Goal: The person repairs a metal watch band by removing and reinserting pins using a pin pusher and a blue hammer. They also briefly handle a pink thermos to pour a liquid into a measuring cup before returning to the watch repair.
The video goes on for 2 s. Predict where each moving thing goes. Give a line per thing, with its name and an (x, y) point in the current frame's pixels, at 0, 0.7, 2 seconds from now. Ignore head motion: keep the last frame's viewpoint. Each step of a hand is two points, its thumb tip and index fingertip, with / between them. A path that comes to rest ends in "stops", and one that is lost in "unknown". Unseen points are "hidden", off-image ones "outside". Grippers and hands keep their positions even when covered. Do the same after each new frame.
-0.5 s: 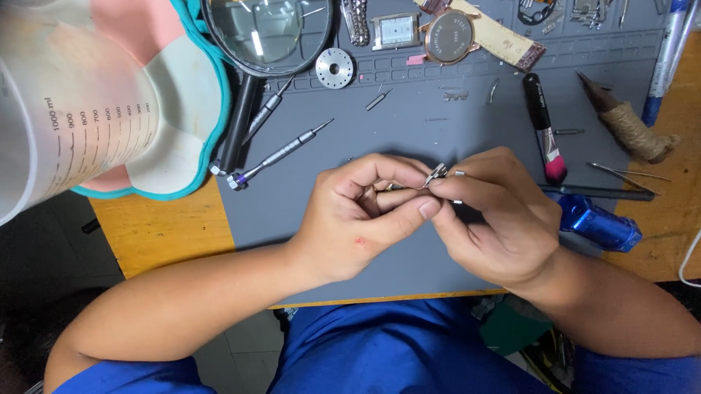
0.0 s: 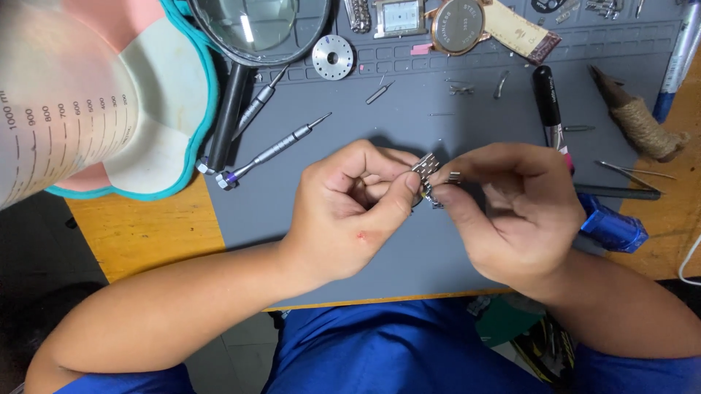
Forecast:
metal link watch band: (427, 175) (432, 180) (433, 188)
left hand: (415, 181)/(406, 188) (422, 196)/(410, 203) (420, 206)/(411, 214)
right hand: (442, 190)/(474, 168) (442, 189)/(454, 178) (449, 197)/(464, 200)

